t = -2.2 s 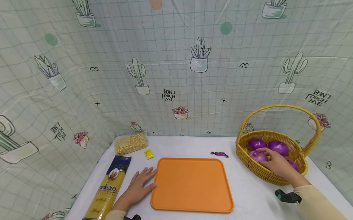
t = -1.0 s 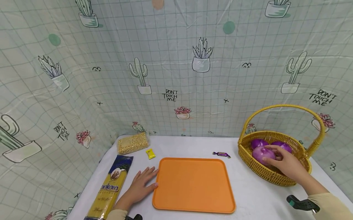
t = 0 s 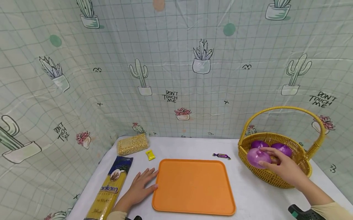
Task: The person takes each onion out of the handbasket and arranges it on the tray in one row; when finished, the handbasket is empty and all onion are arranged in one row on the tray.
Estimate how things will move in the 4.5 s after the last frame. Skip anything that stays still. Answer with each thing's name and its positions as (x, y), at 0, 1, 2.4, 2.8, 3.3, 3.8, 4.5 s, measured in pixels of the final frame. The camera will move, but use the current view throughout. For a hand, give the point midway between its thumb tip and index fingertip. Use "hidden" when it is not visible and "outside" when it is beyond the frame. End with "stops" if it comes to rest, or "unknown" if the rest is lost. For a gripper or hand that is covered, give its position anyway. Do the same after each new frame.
light purple onion: (259, 158) (241, 166) (219, 168) (212, 168) (203, 166) (194, 168) (183, 167)
right hand: (259, 154) (242, 162) (219, 164) (213, 163) (204, 163) (195, 164) (184, 162)

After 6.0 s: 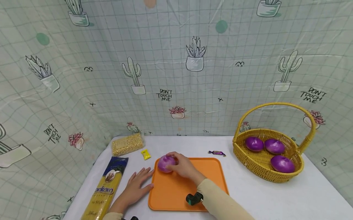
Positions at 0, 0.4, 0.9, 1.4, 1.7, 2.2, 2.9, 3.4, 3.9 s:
right hand: (168, 160) (166, 159) (166, 157) (168, 157) (169, 158) (173, 159) (180, 162) (185, 164) (193, 165)

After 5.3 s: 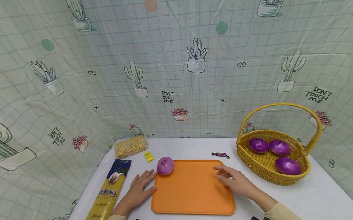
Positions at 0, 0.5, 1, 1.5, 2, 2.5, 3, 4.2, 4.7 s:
dark purple onion: (288, 167) (288, 167) (288, 167) (288, 167) (288, 167) (288, 167) (281, 165) (267, 160) (267, 158)
right hand: (215, 171) (223, 172) (234, 171) (251, 164) (266, 155) (275, 152) (274, 151) (265, 157) (265, 155)

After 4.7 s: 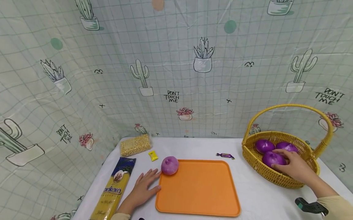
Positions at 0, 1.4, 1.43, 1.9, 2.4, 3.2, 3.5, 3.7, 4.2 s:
dark purple onion: (274, 160) (275, 159) (275, 159) (272, 160) (266, 163) (255, 167) (251, 168) (248, 169) (238, 170)
right hand: (272, 157) (274, 154) (274, 154) (270, 156) (265, 158) (254, 163) (250, 164) (247, 166) (237, 166)

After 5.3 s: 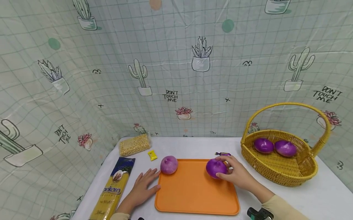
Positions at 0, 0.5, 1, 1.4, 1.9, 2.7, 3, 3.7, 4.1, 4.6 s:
dark purple onion: (216, 169) (208, 167) (203, 165) (197, 162) (193, 163) (188, 163) stops
right hand: (216, 165) (209, 164) (203, 162) (198, 160) (193, 160) (187, 161) stops

